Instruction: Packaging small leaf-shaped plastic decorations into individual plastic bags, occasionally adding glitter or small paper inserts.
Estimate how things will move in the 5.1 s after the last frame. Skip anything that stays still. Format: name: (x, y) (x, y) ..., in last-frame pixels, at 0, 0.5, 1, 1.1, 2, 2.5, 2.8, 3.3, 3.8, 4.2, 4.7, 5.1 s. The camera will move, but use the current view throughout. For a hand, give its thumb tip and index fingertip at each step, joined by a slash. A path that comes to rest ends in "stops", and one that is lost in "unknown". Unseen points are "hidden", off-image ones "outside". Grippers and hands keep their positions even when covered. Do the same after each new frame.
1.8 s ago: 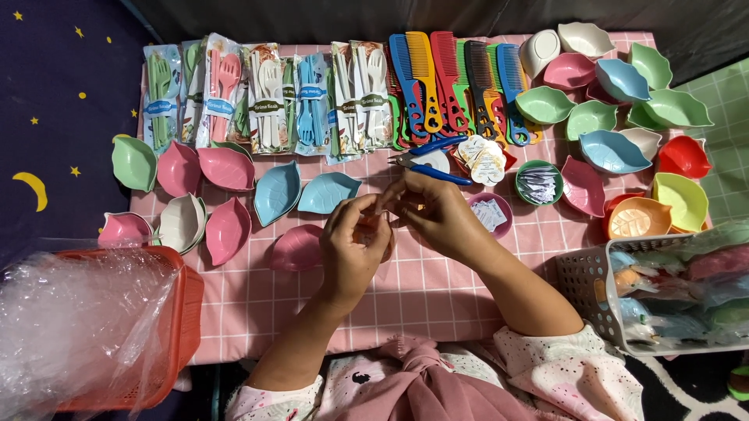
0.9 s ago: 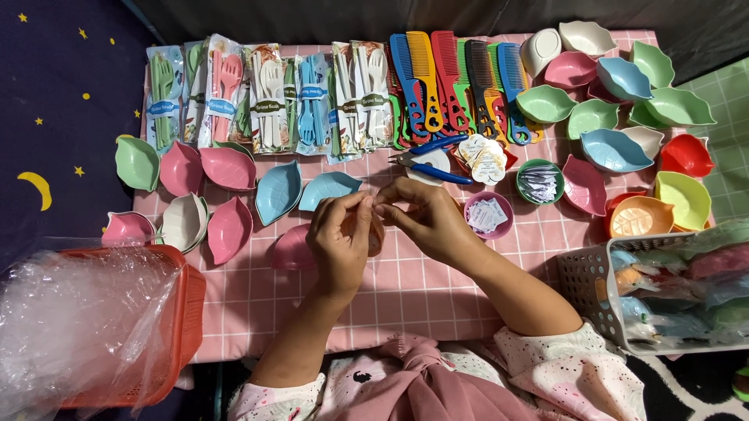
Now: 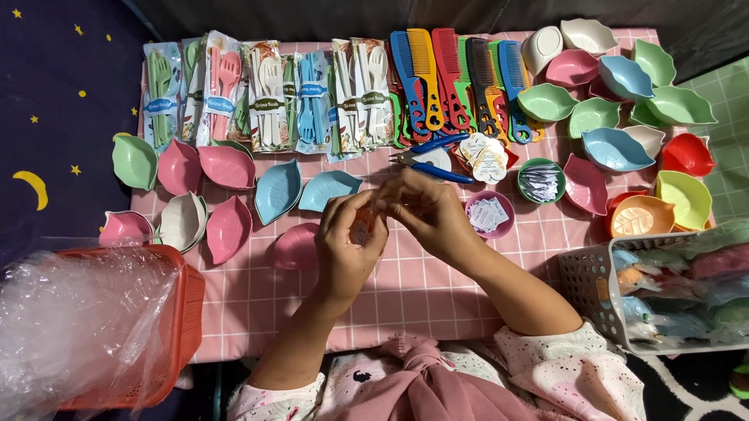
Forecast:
orange leaf dish in clear bag with heart tag: (366, 226) (372, 235) (377, 238) (389, 262) (384, 272) (388, 261) (383, 253) (383, 252) (392, 260) (406, 249) stops
left hand: (377, 216)/(373, 193) (384, 220)/(374, 199) (388, 220)/(391, 220) (385, 221)/(395, 225) (402, 230)/(410, 240) (394, 216)/(397, 233) (387, 209)/(389, 228) (388, 208)/(390, 229) (407, 218)/(410, 237) (425, 225)/(428, 239) (427, 227)/(428, 235) (416, 220)/(420, 226)
right hand: (376, 202)/(374, 190) (382, 209)/(382, 203) (392, 211)/(390, 207) (395, 213)/(394, 211) (401, 226)/(397, 223) (409, 219)/(402, 209) (449, 222)/(447, 216) (452, 226)/(450, 220) (455, 230)/(455, 233) (443, 233)/(441, 237) (432, 231)/(435, 229) (436, 224)/(443, 223)

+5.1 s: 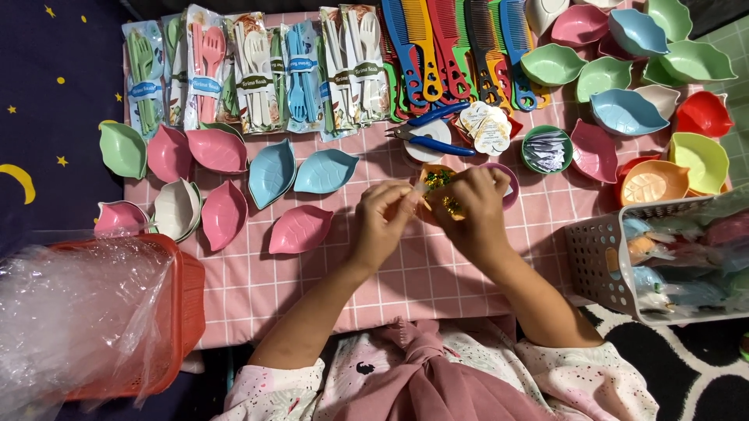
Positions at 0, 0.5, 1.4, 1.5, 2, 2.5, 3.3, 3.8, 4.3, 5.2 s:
gold twist tie: hidden hidden hidden hidden hidden hidden hidden (430, 206) (410, 198) (411, 193)
left hand: (413, 196)/(418, 201) (408, 195)/(411, 206) (400, 193)/(404, 203) (401, 194)/(405, 204) (401, 195)/(405, 205) (402, 195)/(405, 205) (405, 198)/(407, 207) (422, 212)/(426, 215) (400, 192)/(405, 202) (399, 189)/(407, 197)
right hand: (435, 199)/(442, 198) (434, 194)/(439, 191) (459, 198)/(460, 194) (461, 201)/(460, 196) (466, 206)/(464, 203) (457, 215)/(461, 207) (458, 211)/(468, 202) (429, 224)/(438, 212) (420, 204)/(420, 196) (415, 197)/(416, 195)

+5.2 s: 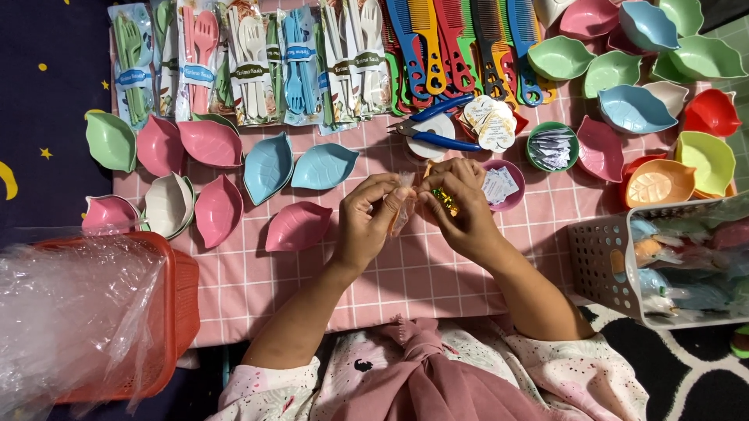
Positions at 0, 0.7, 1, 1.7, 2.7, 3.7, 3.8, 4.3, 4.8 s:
orange leaf dish in clear bag with heart tag: (401, 210) (416, 228) (421, 225) (410, 235) (410, 210) (426, 210) (428, 208) (432, 205) (421, 201)
gold twist tie: (415, 192) (412, 204) (415, 203) (407, 201) hidden (428, 241) (428, 242) (428, 240) (430, 233)
left hand: (403, 188)/(411, 196) (410, 196)/(413, 203) (409, 199)/(414, 196) (406, 200)/(408, 193) (402, 213)/(404, 207) (424, 240)/(417, 235) (422, 244)/(417, 240) (422, 244)/(423, 237) (421, 240)/(427, 230)
right hand: (419, 196)/(420, 193) (415, 214)/(421, 211) (418, 207)/(418, 204) (416, 197)/(418, 190) (411, 212)/(413, 207) (434, 250)/(439, 244) (437, 255)/(439, 250) (435, 254)/(437, 255) (432, 242)/(432, 241)

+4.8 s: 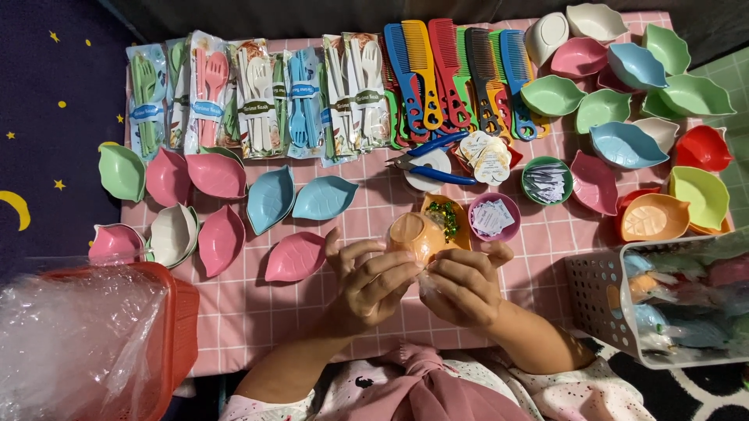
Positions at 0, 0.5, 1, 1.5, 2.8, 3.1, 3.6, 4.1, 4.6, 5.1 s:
orange leaf dish in clear bag with heart tag: (415, 239) (390, 253) (411, 268) (411, 277) (412, 266) (413, 270) (413, 265) (415, 281) (417, 284) (411, 280)
left hand: (415, 276)/(421, 267) (417, 259)/(410, 246) (418, 251)/(418, 245) (410, 240)/(415, 233) (396, 232)/(387, 223) (399, 236)/(384, 232) (400, 240)/(398, 227) (398, 229)/(400, 233) (399, 231)/(405, 235) (403, 236)/(408, 235)
right hand: (425, 279)/(426, 278) (418, 253)/(414, 252) (422, 241)/(423, 241) (416, 233)/(417, 232) (399, 246)/(405, 242) (403, 241)/(403, 235) (403, 239)/(405, 236) (403, 246)/(401, 245) stops

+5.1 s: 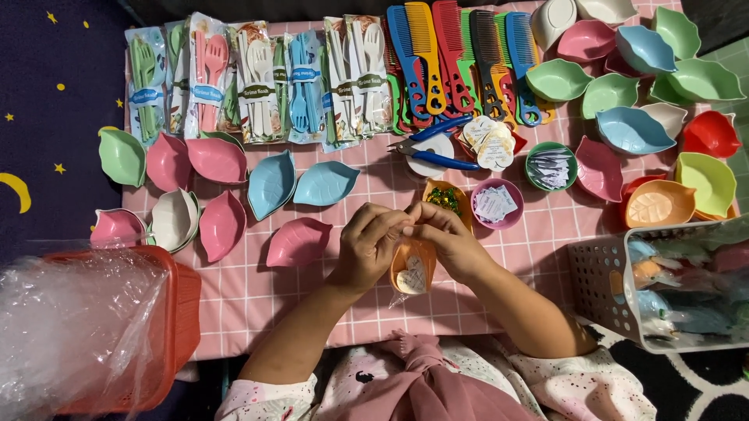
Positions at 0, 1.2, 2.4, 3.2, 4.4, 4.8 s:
orange leaf dish in clear bag with heart tag: (413, 264) (415, 241) (387, 230) (388, 233) (412, 254) outside
left hand: (405, 220)/(410, 219) (416, 220)/(415, 213) (365, 198)/(371, 199) (364, 199)/(372, 199) (416, 252)/(413, 242) (388, 240)/(381, 207)
right hand: (404, 230)/(407, 231) (421, 208)/(419, 208) (379, 238)/(379, 235) (379, 238)/(382, 237) (407, 254)/(409, 242) outside

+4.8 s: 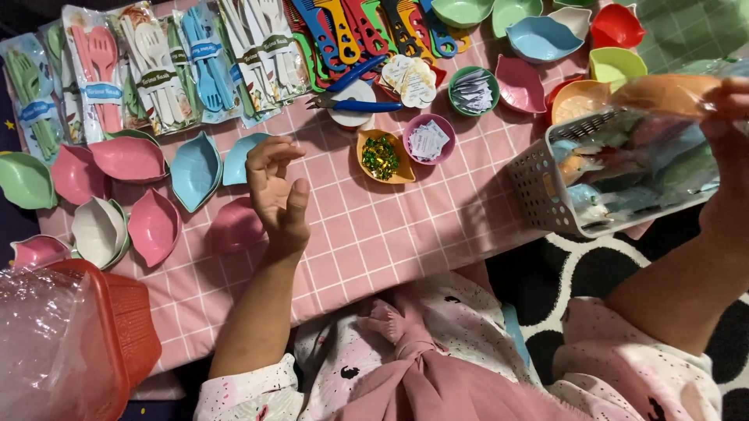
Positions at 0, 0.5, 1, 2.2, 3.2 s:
orange leaf dish in clear bag with heart tag: (667, 96) (643, 99) (654, 109) (630, 113) (623, 117)
left hand: (302, 181)/(288, 150) (300, 172)/(294, 150) (503, 213)/(527, 186) (576, 153)/(590, 127) (572, 148)/(582, 118)
right hand: (710, 124)/(713, 114) (687, 94)/(672, 101) (693, 95)/(693, 94) (664, 118)/(650, 93) (663, 108)/(664, 104)

